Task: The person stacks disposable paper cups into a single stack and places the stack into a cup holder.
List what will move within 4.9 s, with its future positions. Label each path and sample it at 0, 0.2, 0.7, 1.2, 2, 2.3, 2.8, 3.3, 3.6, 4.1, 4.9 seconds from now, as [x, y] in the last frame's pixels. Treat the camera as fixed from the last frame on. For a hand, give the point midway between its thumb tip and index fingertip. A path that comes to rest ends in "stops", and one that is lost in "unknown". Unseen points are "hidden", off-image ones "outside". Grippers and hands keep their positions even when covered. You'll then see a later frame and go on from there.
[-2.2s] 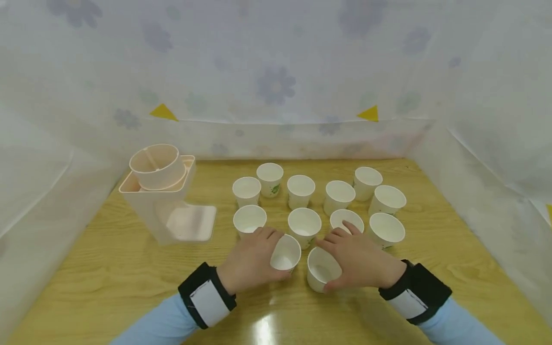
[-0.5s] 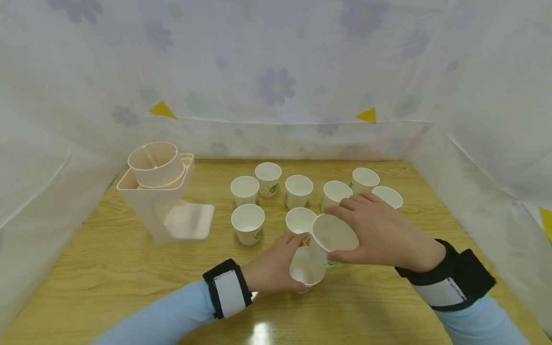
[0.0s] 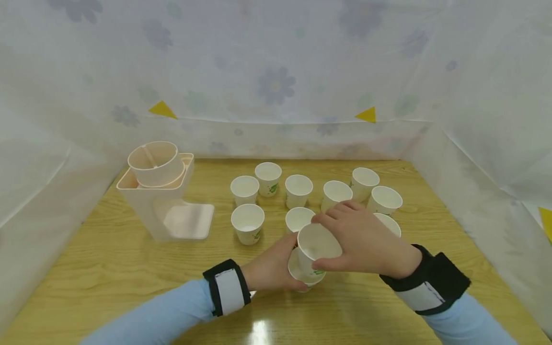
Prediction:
white paper cup: [317, 250] [312, 253] [308, 256] [307, 257] [304, 260] [303, 260] [303, 263] stops
white paper cup: [389, 226] [389, 226] [389, 226] [389, 226] [389, 226] [389, 226] [389, 226] [389, 226] [389, 226] [389, 226] [375, 234]
right hand: [317, 245] [313, 249] [310, 251] [307, 254] [305, 259] [305, 260] [301, 264] [298, 262] [307, 256] [370, 222] [379, 231]

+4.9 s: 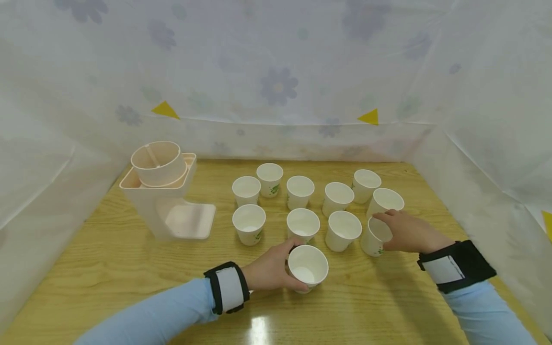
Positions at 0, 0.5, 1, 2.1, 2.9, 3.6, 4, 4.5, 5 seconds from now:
white paper cup: [376, 236] [378, 237] [387, 235] [338, 245] [312, 256] [304, 261] stops
right hand: [381, 233] [381, 232] [387, 229] [338, 240] [315, 250] [308, 259] [306, 260] stops

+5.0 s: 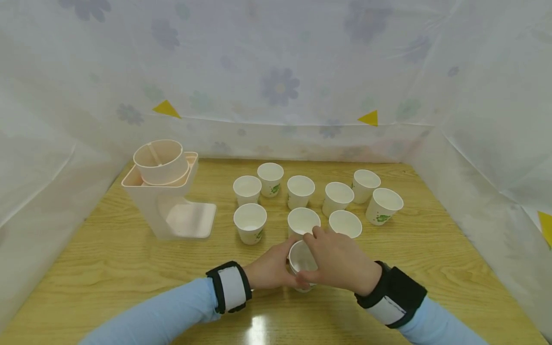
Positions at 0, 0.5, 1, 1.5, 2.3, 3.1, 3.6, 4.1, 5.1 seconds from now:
white paper cup: [345, 224] [345, 224] [345, 224] [345, 224] [341, 232] [345, 237] [347, 240] [347, 241] [343, 238]
right hand: [306, 262] [304, 261] [307, 260] [331, 222] [340, 224] stops

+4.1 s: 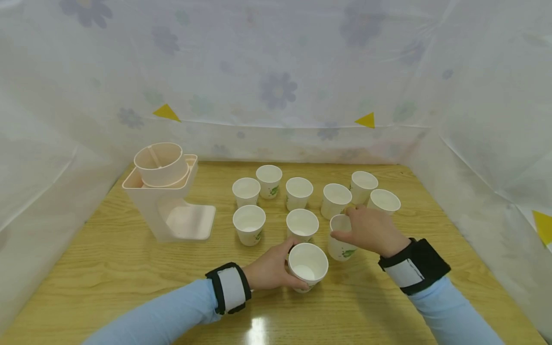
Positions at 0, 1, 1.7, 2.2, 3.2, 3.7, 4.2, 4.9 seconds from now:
white paper cup: [342, 239] [337, 234] [322, 237] [315, 244] [305, 252] [304, 253] [303, 255] [300, 257]
right hand: [343, 226] [341, 225] [324, 228] [316, 233] [310, 246] unknown

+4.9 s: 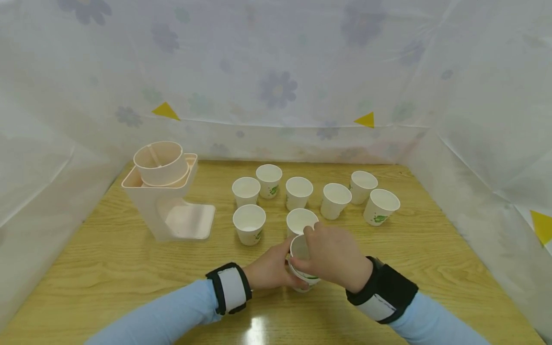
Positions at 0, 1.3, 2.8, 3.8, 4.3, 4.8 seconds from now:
white paper cup: [381, 207] [381, 207] [381, 207] [377, 209] [375, 221] [366, 235]
right hand: [305, 253] [303, 258] [373, 186] [380, 197] [375, 210] [362, 226]

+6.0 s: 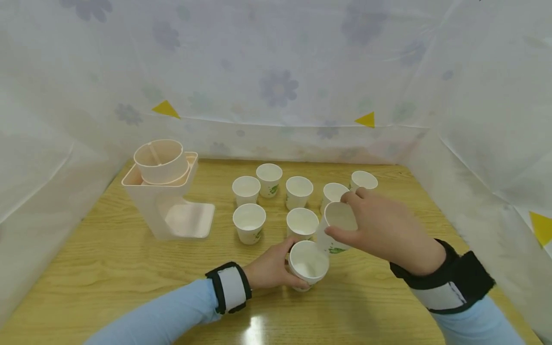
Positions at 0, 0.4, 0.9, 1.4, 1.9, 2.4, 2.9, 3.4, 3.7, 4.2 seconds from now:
white paper cup: [337, 228] [320, 241] [316, 246] [311, 252] [307, 255] [303, 257] [302, 258] [302, 259] [309, 261] [309, 261]
right hand: [338, 218] [321, 232] [316, 235] [311, 242] [307, 248] [305, 252] [304, 256] [304, 255] [328, 200] [360, 167]

